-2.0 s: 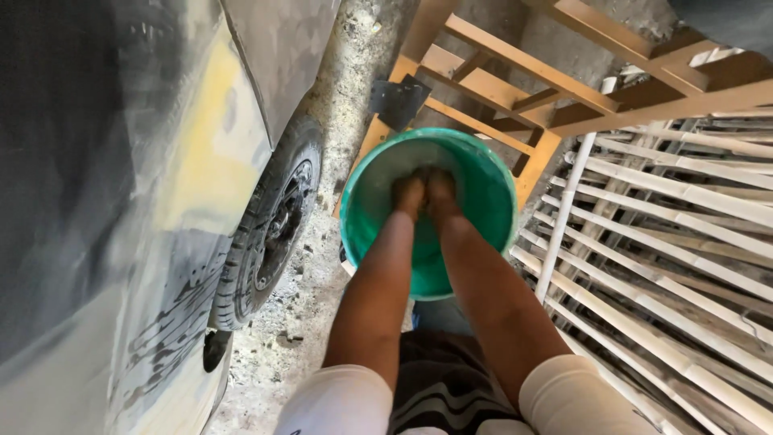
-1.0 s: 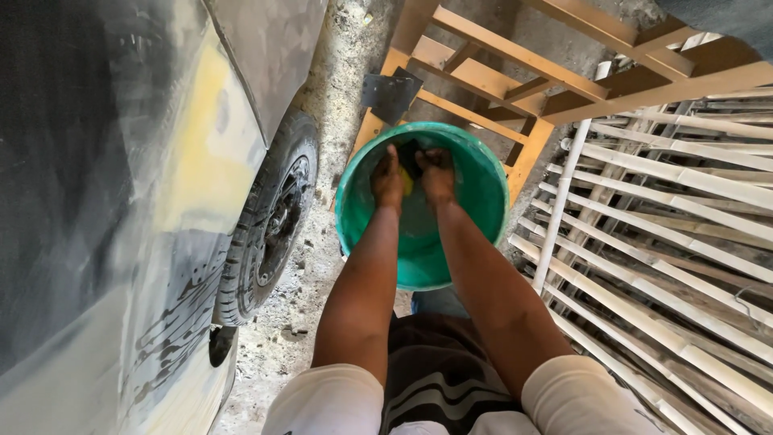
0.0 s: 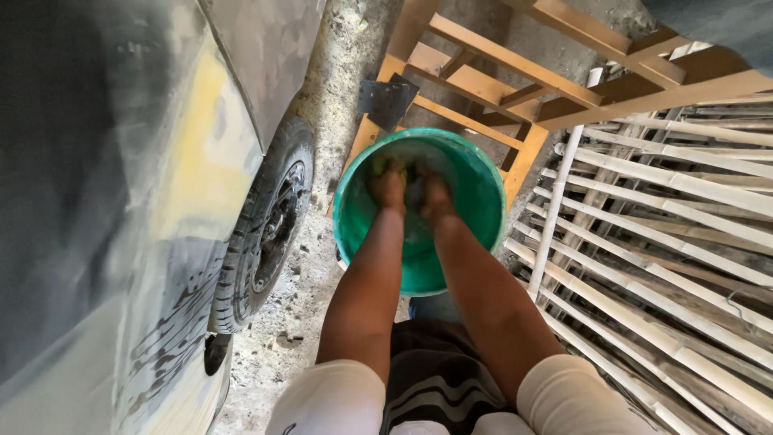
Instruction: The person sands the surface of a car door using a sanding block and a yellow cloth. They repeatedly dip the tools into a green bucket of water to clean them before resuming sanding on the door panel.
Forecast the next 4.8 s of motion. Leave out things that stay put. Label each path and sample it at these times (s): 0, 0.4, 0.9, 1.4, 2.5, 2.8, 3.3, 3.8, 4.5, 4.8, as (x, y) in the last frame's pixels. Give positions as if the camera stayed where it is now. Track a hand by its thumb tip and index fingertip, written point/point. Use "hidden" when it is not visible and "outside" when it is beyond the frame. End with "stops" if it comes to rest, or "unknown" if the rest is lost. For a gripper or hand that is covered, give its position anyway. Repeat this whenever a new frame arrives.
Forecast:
yellow cloth: (382, 167) (389, 157) (398, 173) (397, 174) (397, 178) (393, 173) (394, 175) (401, 211) (378, 299) outside
black sanding block: (410, 166) (408, 156) (414, 179) (412, 175) (425, 165) (413, 174) (418, 202) (423, 229) (429, 282) (306, 350)
left hand: (393, 160)/(388, 164) (403, 164)/(379, 154) (406, 163)/(400, 154) (402, 160)/(396, 154) (390, 149)/(388, 154) (394, 155)/(390, 154) (400, 170)/(389, 177) (416, 194)/(401, 199) (393, 302)/(366, 274) outside
right hand: (417, 166)/(407, 167) (417, 173)/(411, 166) (416, 166)/(413, 161) (407, 171)/(411, 167) (432, 156)/(431, 156) (412, 168)/(411, 170) (420, 174)/(419, 182) (420, 211)/(422, 217) (422, 264)/(429, 257) (289, 349)/(293, 335)

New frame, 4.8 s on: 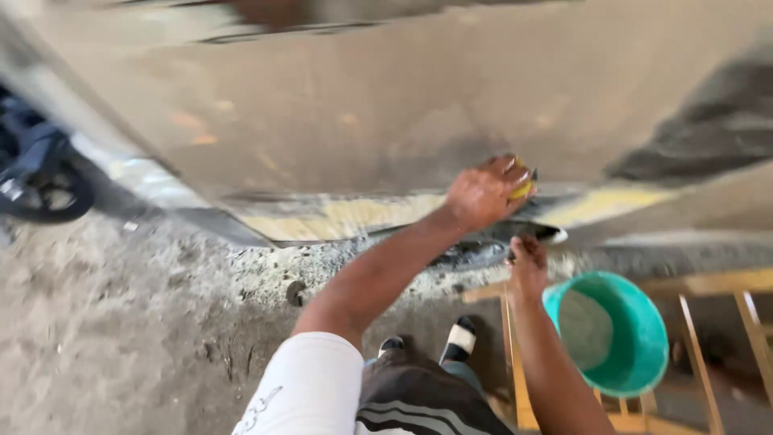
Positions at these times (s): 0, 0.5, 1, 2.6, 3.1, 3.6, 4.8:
yellow cloth: (521, 184) (287, 27) (245, 15) hidden hidden (56, 59) hidden
black sanding block: (515, 253) (411, 197) (296, 140) (203, 198) (215, 204) (196, 196) (149, 132)
left hand: (530, 193)/(525, 177) (294, 44)/(287, 27) (246, 35)/(236, 9) unknown
right hand: (516, 241)/(523, 240) (402, 205)/(407, 189) (295, 158)/(294, 135) (199, 204)/(189, 193) (207, 210)/(201, 201) (190, 202)/(179, 190) (158, 153)/(140, 137)

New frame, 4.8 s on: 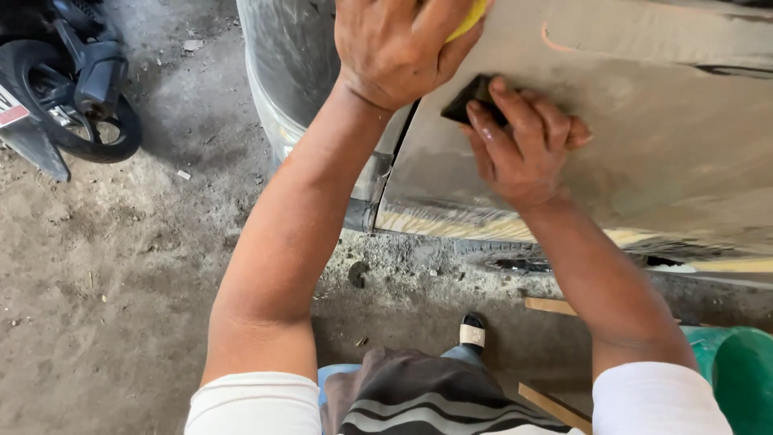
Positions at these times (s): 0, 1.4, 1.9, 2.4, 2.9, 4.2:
yellow cloth: hidden (423, 36) (408, 54) (371, 107) stops
black sanding block: (476, 103) (458, 118) (438, 159) (425, 182) (420, 179) (437, 177)
right hand: (464, 131)/(465, 108) (436, 136)/(432, 118) (436, 170)/(425, 150) (413, 192)/(401, 171) (408, 190)/(397, 167) (430, 184)/(419, 172)

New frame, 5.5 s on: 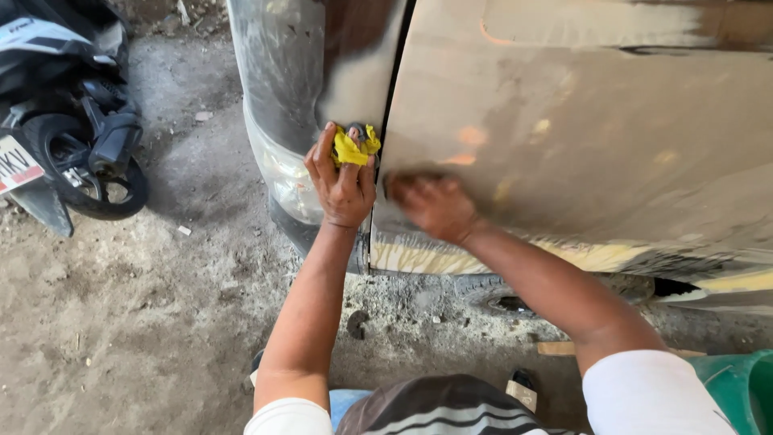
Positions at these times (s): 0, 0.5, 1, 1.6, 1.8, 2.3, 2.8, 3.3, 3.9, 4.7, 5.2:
yellow cloth: (355, 144) (355, 140) (355, 139) (356, 142) (402, 105) (454, 135) (451, 92) (421, 226) (421, 228) (427, 238) (448, 259)
black sanding block: (411, 186) (406, 203) (431, 213) (431, 197) (488, 104) (496, 115) (504, 121) (525, 122) (446, 215) (438, 206) (444, 225)
left hand: (365, 156)/(355, 140) (365, 156)/(354, 137) (366, 154)/(355, 133) (368, 155)/(359, 147) (404, 119)/(400, 105) (453, 149)/(445, 148) (442, 112)/(441, 107) (435, 239)/(449, 226) (453, 250)/(437, 183) (449, 227)/(419, 190) (450, 250)/(428, 206)
right hand: (406, 201)/(397, 184) (398, 215)/(386, 199) (430, 219)/(415, 207) (443, 198)/(427, 187) (470, 135)/(481, 110) (487, 132)/(495, 114) (491, 143)/(500, 121) (507, 145)/(524, 125) (453, 240)/(449, 210) (457, 220)/(433, 213) (445, 232)/(439, 219)

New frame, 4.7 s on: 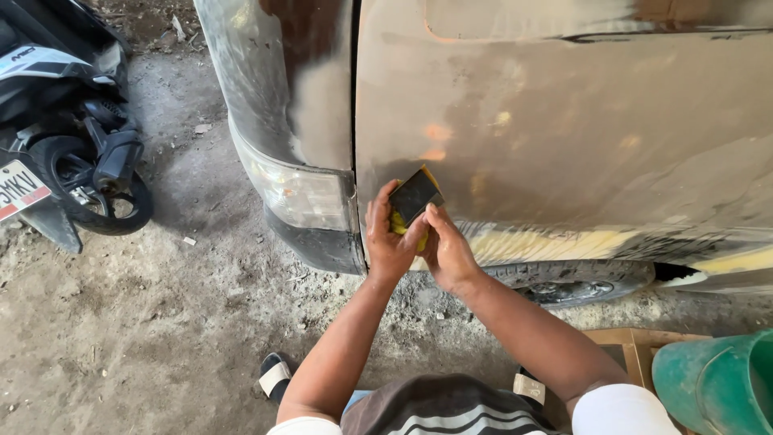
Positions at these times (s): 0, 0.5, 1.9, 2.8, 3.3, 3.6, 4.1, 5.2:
yellow cloth: (406, 230) (431, 249) (530, 71) (526, 89) (520, 93) (520, 97) (523, 97) (525, 107)
black sanding block: (415, 197) (422, 215) (444, 133) (452, 110) (460, 49) (434, 178) (414, 201) (395, 184)
left hand: (427, 217)/(394, 183) (428, 239)/(403, 197) (431, 148)/(448, 129) (438, 135)/(456, 116) (448, 94)/(461, 70) (428, 183)/(447, 168) (415, 205)/(430, 193) (395, 198)/(405, 190)
right hand: (435, 210)/(414, 205) (426, 222)/(420, 210) (505, 63)/(525, 45) (517, 81)/(529, 66) (515, 84)/(525, 70) (513, 92)/(526, 71) (520, 86)/(528, 71) (518, 101)/(529, 85)

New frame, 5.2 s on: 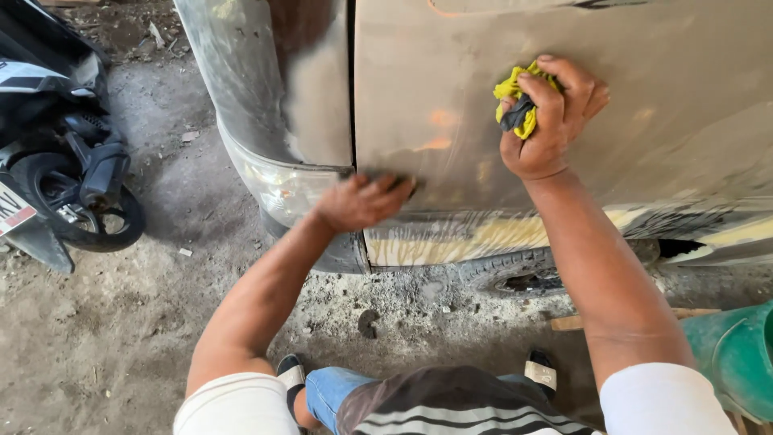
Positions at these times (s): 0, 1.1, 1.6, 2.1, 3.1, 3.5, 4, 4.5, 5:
yellow cloth: (521, 100) (511, 112) (557, 83) (600, 45) (590, 52) (600, 33) (579, 46) (587, 41) (602, 35)
black sanding block: (394, 186) (442, 161) (461, 137) (471, 116) (471, 95) (457, 151) (470, 100) (471, 116) (462, 139)
left hand: (395, 200)/(405, 191) (429, 173)/(443, 161) (444, 154)/(464, 133) (457, 136)/(474, 120) (460, 130)/(477, 111) (450, 169)/(461, 156) (461, 127)/(475, 111) (460, 140)/(473, 121) (448, 163)/(465, 147)
right hand: (513, 95)/(523, 78) (502, 101)/(512, 85) (546, 79)/(561, 59) (599, 23)/outside (587, 37)/outside (597, 28)/outside (574, 30)/outside (586, 20)/outside (594, 17)/outside

